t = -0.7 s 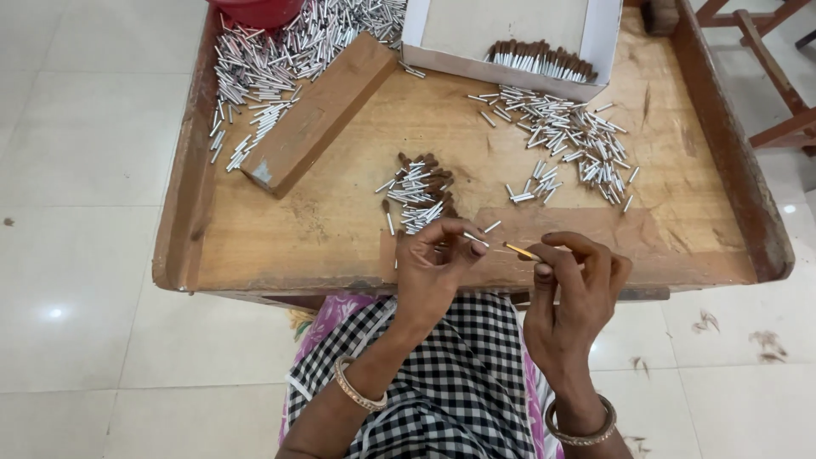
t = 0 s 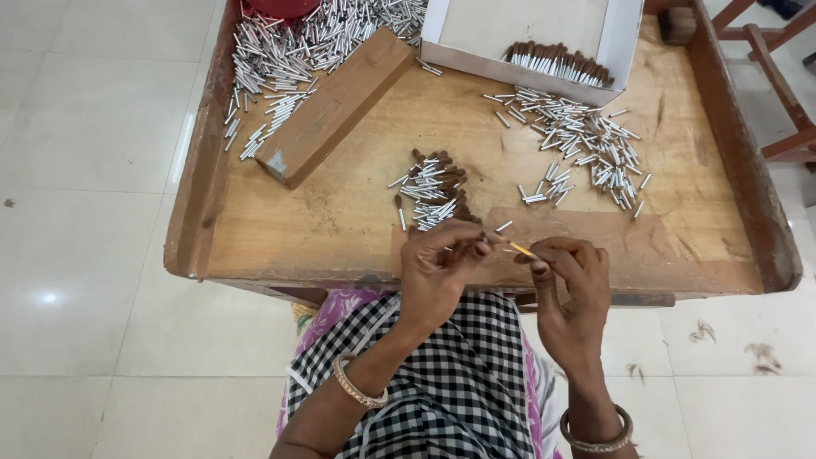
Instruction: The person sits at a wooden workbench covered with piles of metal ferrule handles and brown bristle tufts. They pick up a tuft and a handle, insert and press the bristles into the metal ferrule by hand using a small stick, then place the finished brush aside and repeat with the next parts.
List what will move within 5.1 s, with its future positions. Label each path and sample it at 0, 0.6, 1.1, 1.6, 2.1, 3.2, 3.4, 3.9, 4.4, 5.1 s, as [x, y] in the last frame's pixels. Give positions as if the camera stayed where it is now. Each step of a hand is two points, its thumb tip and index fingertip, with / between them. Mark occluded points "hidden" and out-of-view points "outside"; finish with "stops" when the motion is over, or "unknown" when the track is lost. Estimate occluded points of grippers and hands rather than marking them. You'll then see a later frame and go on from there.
thin yellow-tipped stick: [527, 252] [524, 260] [522, 266] [567, 265] [568, 236] [508, 254] [510, 257] [591, 274] [576, 253] [557, 227]
metal ferrule with brown bristles: [488, 240] [500, 247] [491, 248] [506, 256] [485, 247] [472, 238] [481, 242] [508, 272] [497, 258] hidden
silver metal ferrule: [504, 226] [504, 226] [504, 226] [504, 226] [504, 226] hidden hidden hidden hidden [521, 236]
left hand: [484, 244]/[489, 236] [502, 264]/[506, 250] [486, 258]/[496, 246] [500, 270]/[503, 252] [480, 260]/[485, 244] [483, 245]/[480, 240] [494, 249]/[490, 244] [496, 275]/[510, 263] [499, 271]/[499, 264] [523, 242]/[516, 218]
right hand: [533, 257]/[527, 255] [546, 256]/[530, 232] [531, 258]/[526, 263] [519, 261]/[505, 239] [543, 229]/[518, 208] [541, 265]/[522, 250] [527, 268]/[518, 253] [528, 260]/[522, 262] [509, 269]/[509, 275] [540, 235]/[536, 219]

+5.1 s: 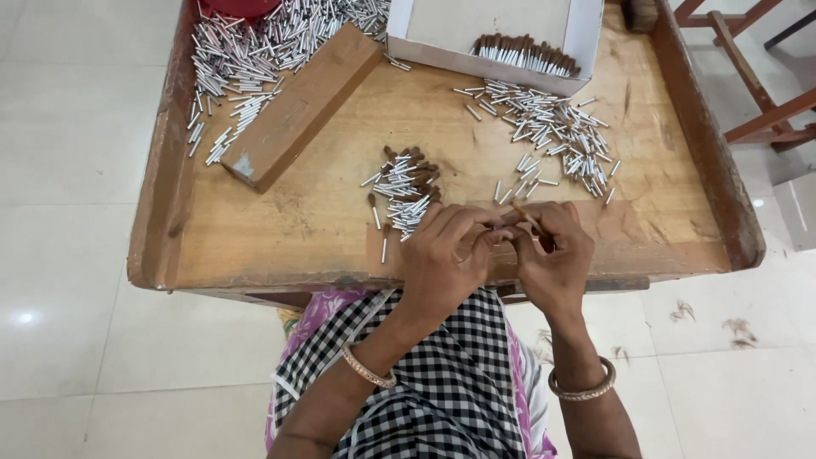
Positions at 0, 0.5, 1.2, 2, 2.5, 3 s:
thin yellow-tipped stick: [532, 221] [517, 230] [505, 239] [498, 215] [495, 202] [514, 242]
silver metal ferrule: [497, 229] [479, 227] [474, 228] [485, 241] hidden hidden
silver metal ferrule: [505, 196] [505, 196] [505, 196] [505, 196] [483, 214] [458, 220]
left hand: [499, 236]/[492, 212] [490, 231]/[492, 220] [481, 232]/[483, 221] [484, 250]/[488, 241] [459, 227]/[455, 199] [464, 227]/[465, 220]
right hand: [516, 228]/[512, 213] [496, 232]/[500, 223] [523, 246]/[510, 232] [500, 257]/[497, 244] [508, 219]/[499, 202] [528, 244]/[515, 239]

